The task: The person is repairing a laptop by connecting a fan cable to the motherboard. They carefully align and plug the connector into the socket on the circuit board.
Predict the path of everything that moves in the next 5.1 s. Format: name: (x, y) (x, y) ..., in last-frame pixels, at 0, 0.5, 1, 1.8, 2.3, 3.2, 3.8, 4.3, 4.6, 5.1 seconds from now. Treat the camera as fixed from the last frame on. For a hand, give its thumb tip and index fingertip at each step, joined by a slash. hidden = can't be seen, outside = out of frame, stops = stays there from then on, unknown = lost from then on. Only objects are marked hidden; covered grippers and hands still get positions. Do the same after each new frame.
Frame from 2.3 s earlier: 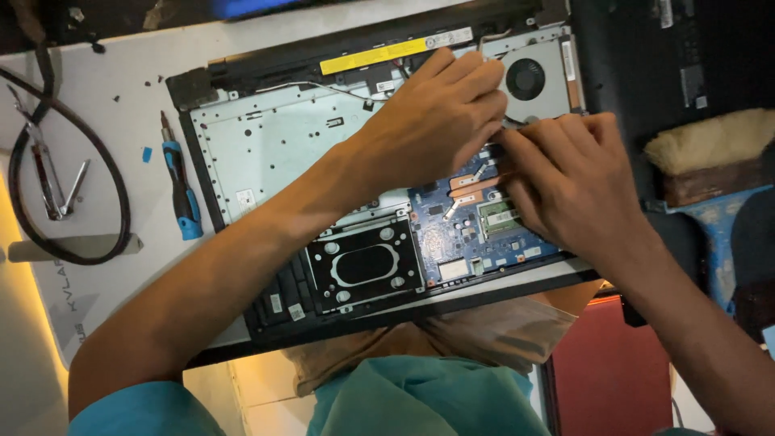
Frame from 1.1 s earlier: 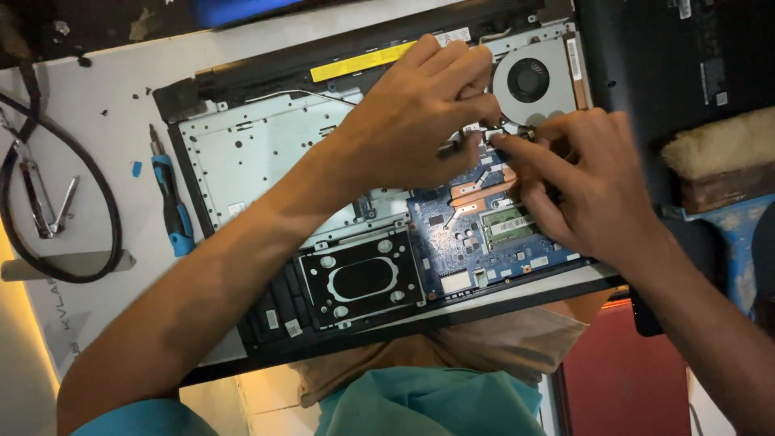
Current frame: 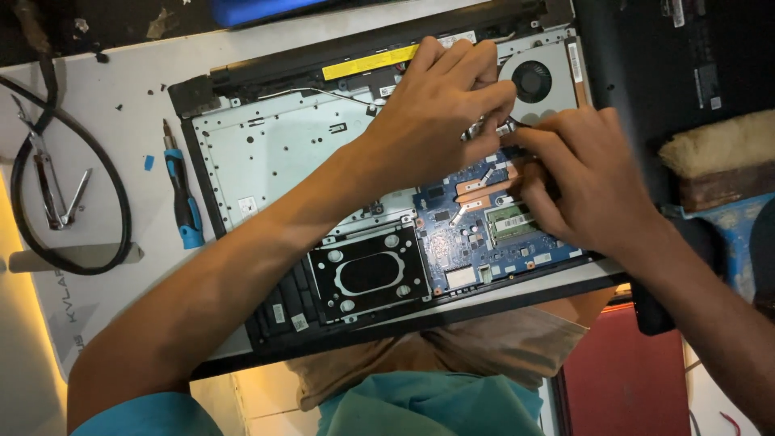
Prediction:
left hand: (498, 115)/(489, 118) (491, 116)/(485, 120) (495, 117)/(485, 116) (491, 111)/(490, 108) (489, 115)/(486, 119) (494, 107)/(488, 108) (496, 121)/(493, 101) stops
right hand: (527, 168)/(514, 137) (526, 170)/(508, 138) (529, 170)/(507, 142) (528, 169)/(504, 139) (525, 168)/(504, 139) (527, 164)/(519, 127) (535, 160)/(523, 124) (524, 167)/(514, 144) stops

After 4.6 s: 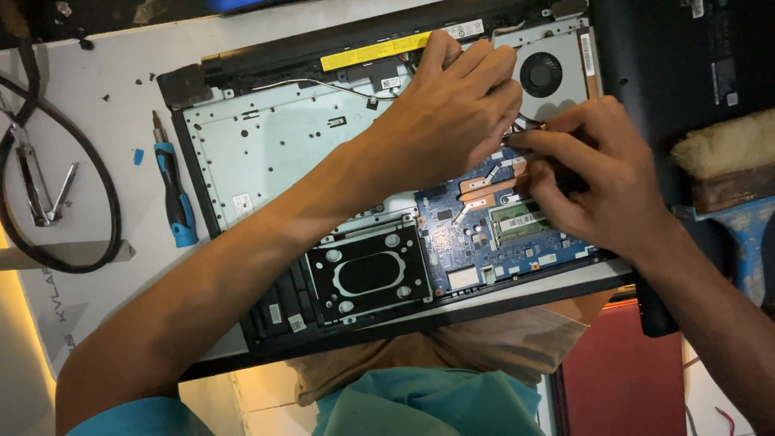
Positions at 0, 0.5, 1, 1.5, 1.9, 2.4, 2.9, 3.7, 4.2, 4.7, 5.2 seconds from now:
left hand: (507, 112)/(505, 96) (508, 112)/(504, 101) (506, 113)/(499, 107) (506, 112)/(498, 114) (507, 113)/(499, 112) (508, 111)/(499, 110) (503, 116)/(498, 114) (510, 115)/(501, 110) (508, 116)/(500, 99) stops
right hand: (535, 167)/(521, 142) (535, 166)/(524, 143) (533, 167)/(520, 142) (530, 171)/(520, 139) (531, 170)/(514, 140) (532, 169)/(513, 144) (541, 166)/(534, 132) (539, 168)/(522, 142) (537, 169)/(521, 138) (535, 172)/(518, 145) (534, 168)/(519, 138)

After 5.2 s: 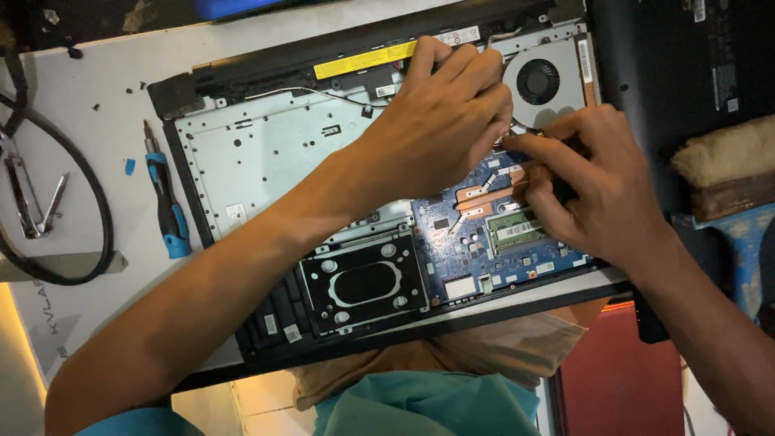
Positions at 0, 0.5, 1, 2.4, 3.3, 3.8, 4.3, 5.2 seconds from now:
left hand: (507, 115)/(495, 107) (500, 117)/(493, 116) (507, 117)/(496, 113) (498, 160)/(511, 142) (492, 121)/(487, 121) (492, 114)/(489, 114) (488, 121)/(489, 127) (492, 125)/(485, 125)

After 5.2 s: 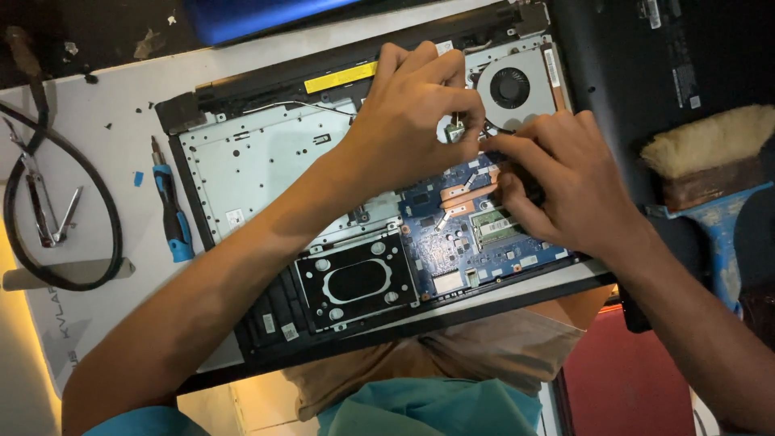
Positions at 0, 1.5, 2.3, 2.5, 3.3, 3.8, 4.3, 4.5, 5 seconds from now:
left hand: (472, 134)/(465, 133) (474, 134)/(467, 139) (457, 113)/(483, 114) (465, 134)/(475, 128) (478, 139)/(465, 145) (474, 136)/(467, 138) (478, 140)/(466, 138) (476, 136)/(466, 141) (474, 130)/(469, 138)

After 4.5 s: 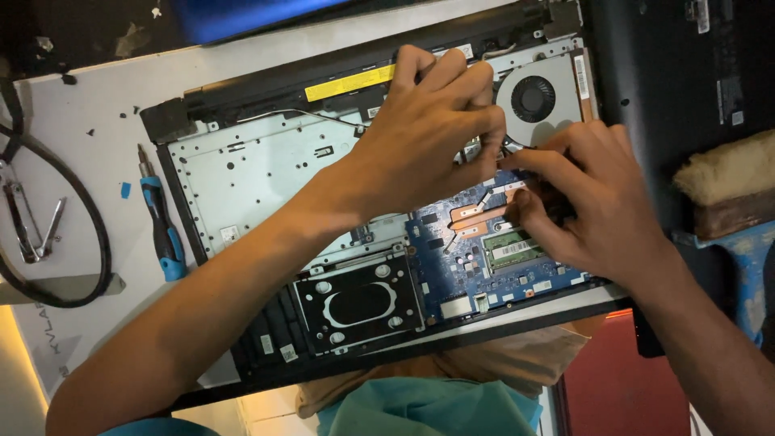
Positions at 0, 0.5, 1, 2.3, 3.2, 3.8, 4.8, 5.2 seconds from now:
left hand: (493, 143)/(482, 149) (492, 138)/(486, 148) (492, 137)/(487, 140) (474, 159)/(478, 168) (465, 185)/(493, 177) (466, 181)/(490, 171) (469, 172)/(485, 170) (476, 145)/(493, 132)
right hand: (515, 197)/(507, 163) (516, 197)/(508, 160) (521, 196)/(512, 173) (542, 183)/(528, 149) (532, 183)/(512, 153) (531, 179)/(524, 139) (547, 169)/(530, 131) (527, 179)/(516, 149)

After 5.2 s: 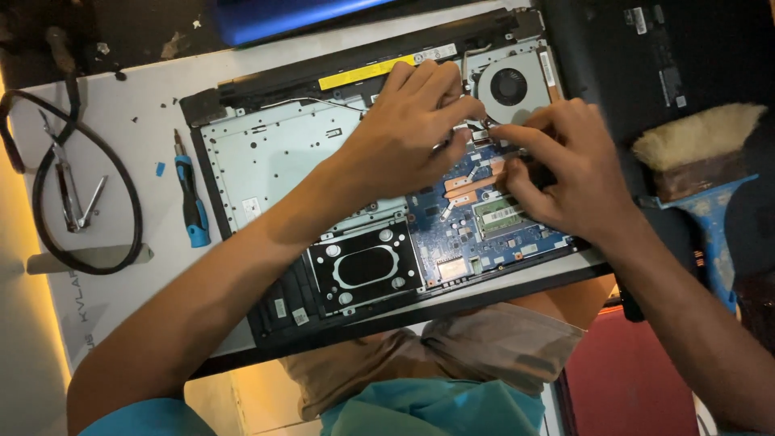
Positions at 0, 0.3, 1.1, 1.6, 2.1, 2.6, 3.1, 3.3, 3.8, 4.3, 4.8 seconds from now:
fan cable with white connector: (488, 126) (494, 134) (451, 147) (429, 142) (431, 157) (428, 149) (452, 153) (448, 146) (444, 151) (437, 153) (431, 154)
left hand: (463, 128)/(476, 115) (473, 183)/(478, 123) (445, 116)/(443, 113) (415, 128)/(419, 127) (416, 142)/(416, 141) (413, 140)/(418, 130) (395, 140)/(419, 131) (434, 150)/(439, 126) (424, 143)/(437, 144) (421, 146)/(434, 139) (414, 159)/(425, 132)
right hand: (510, 161)/(499, 134) (517, 160)/(509, 119) (457, 152)/(450, 128) (449, 168)/(455, 161) (460, 179)/(455, 159) (446, 173)/(450, 158) (467, 159)/(475, 145) (469, 151)/(470, 133) (462, 168)/(466, 153) (458, 169)/(469, 164) (459, 171)/(461, 160)

